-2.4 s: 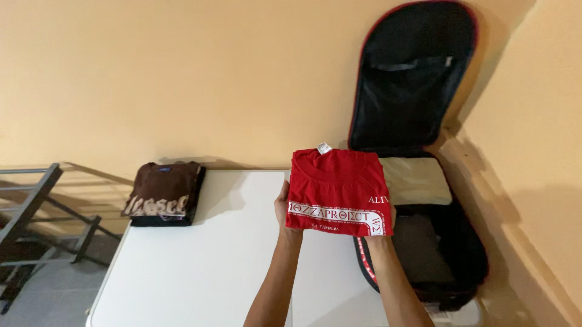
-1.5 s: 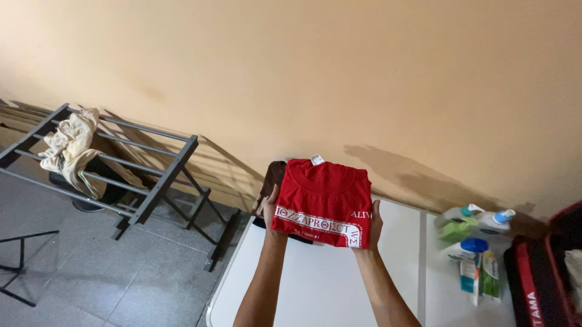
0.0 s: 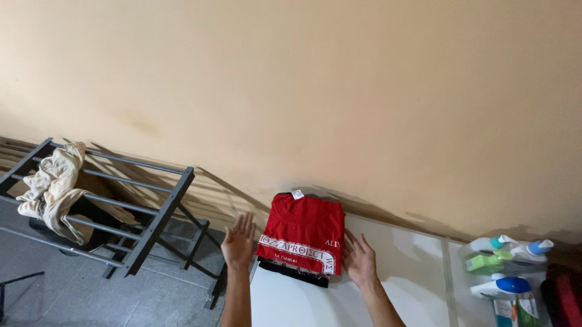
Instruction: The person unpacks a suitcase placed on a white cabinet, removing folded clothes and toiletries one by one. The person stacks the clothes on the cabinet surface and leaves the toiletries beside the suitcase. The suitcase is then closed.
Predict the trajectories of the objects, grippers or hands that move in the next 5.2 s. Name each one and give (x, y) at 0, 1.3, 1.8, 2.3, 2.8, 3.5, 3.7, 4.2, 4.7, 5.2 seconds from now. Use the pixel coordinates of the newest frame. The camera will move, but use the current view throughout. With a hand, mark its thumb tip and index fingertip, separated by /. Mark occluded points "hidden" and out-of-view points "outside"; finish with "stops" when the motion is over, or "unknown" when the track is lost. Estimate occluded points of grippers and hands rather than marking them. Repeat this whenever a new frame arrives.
left hand: (228, 227)/(244, 215) outside outside outside outside outside outside outside outside outside
right hand: (362, 234)/(344, 229) outside outside outside outside outside outside outside outside outside

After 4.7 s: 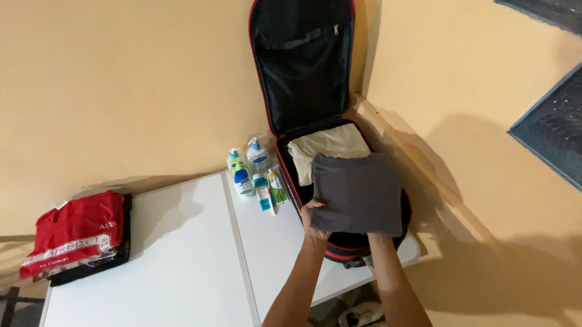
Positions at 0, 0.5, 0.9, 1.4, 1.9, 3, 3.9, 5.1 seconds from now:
dark gray folded shirt: (356, 194) (297, 199) (212, 205) (90, 225) (48, 231) (33, 228) (62, 230) (76, 229)
left hand: (320, 204)/(328, 193) (264, 209)/(272, 198) (193, 217)/(204, 208) (83, 243)/(91, 225) (40, 248)/(51, 231) (49, 228)/(45, 214) (64, 236)/(58, 226) (193, 208)/(192, 200)
right hand: (388, 185)/(371, 174) (355, 180)/(331, 170) (267, 185)/(254, 180) (155, 197)/(146, 200) (108, 202)/(102, 207) (76, 216)/(76, 200) (100, 228)/(110, 210) (219, 200)/(219, 192)

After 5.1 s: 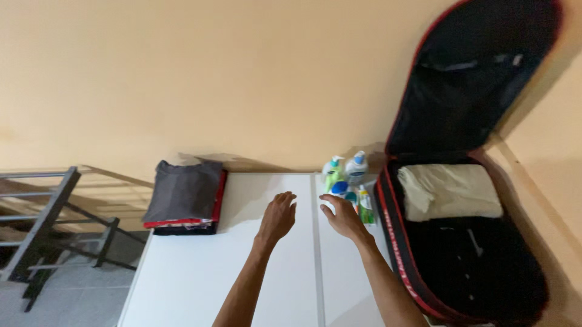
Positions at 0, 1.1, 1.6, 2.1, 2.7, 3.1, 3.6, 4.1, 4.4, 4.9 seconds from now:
black buttoned top: (468, 268) (454, 260) (478, 256) (482, 264) (471, 250) (488, 255) (475, 249) (402, 226) (351, 219) (263, 206)
left hand: (294, 205)/(295, 197) (442, 293)/(467, 269) (452, 240)/(450, 226) (467, 270)/(471, 251) (411, 246)/(431, 241) (429, 236)/(457, 233) (406, 221)/(430, 215) (344, 211)/(364, 201) (301, 209)/(319, 199) (225, 206)/(239, 195)
right hand: (322, 205)/(321, 197) (464, 263)/(464, 255) (504, 260)/(508, 255) (477, 248)/(458, 238) (499, 250)/(478, 234) (519, 264)/(495, 244) (512, 248)/(485, 226) (439, 216)/(413, 200) (385, 204)/(361, 191) (295, 193)/(276, 183)

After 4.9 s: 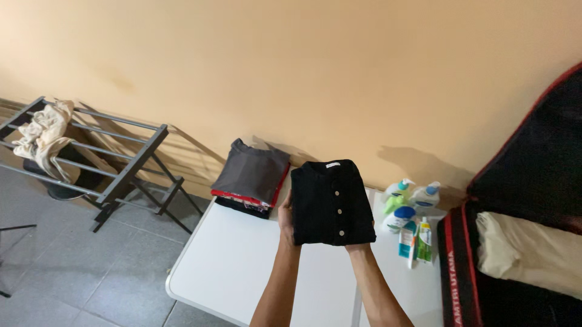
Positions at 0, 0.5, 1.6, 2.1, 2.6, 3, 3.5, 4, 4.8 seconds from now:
black buttoned top: (331, 203) (272, 163) (246, 152) (249, 158) stops
black star-print shirt: (518, 304) (518, 304) (518, 304) (518, 304) (518, 304) (518, 304) (518, 304) outside outside
left hand: (291, 190)/(306, 184) (244, 155)/(255, 148) (242, 140)/(241, 130) (243, 155)/(241, 145) (232, 157)/(228, 149) (305, 171)/(308, 167) (448, 240)/(452, 240) outside (509, 312)/(517, 306)
right hand: (367, 201)/(348, 185) (306, 157)/(288, 150) (257, 150)/(263, 138) (255, 158)/(264, 146) (274, 167)/(282, 158) (325, 178)/(329, 171) (476, 252)/(480, 244) outside outside

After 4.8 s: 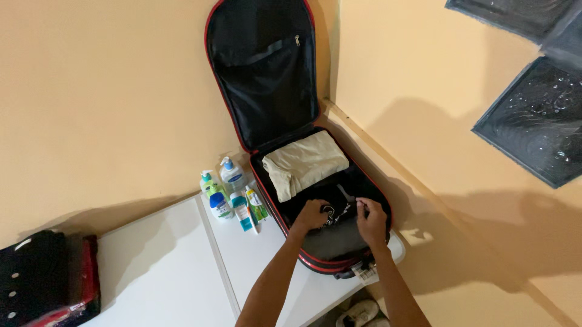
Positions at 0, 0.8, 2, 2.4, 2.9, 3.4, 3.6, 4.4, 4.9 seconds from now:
black star-print shirt: (339, 207) (345, 214) (294, 208) (233, 223) (137, 277) (66, 314) (31, 320) outside (2, 290)
left hand: (326, 213)/(329, 204) (340, 243)/(345, 222) (256, 202)/(262, 185) (191, 229)/(196, 205) (93, 304)/(91, 277) outside/(8, 322) outside outside outside
right hand: (359, 203)/(360, 199) (360, 197)/(345, 192) (322, 184)/(302, 180) (262, 189)/(241, 190) (163, 227)/(137, 239) (98, 255)/(66, 273) (81, 255)/(49, 273) (22, 251)/outside (29, 252)/(21, 261)

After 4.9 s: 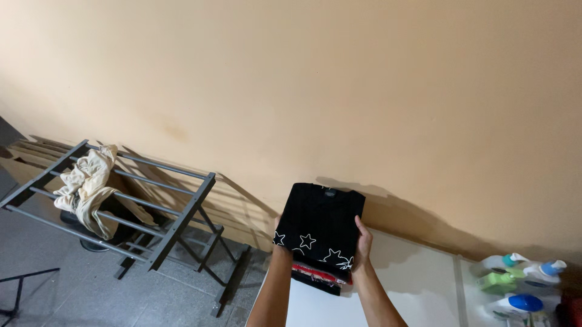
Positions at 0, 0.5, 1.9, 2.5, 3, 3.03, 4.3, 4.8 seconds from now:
left hand: (288, 206)/(304, 194) (286, 202)/(286, 196) (314, 224)/(311, 207) (452, 272)/(446, 249) outside outside outside outside
right hand: (356, 215)/(338, 213) (361, 212)/(369, 203) (353, 235)/(357, 220) (480, 286)/(488, 268) outside outside outside outside

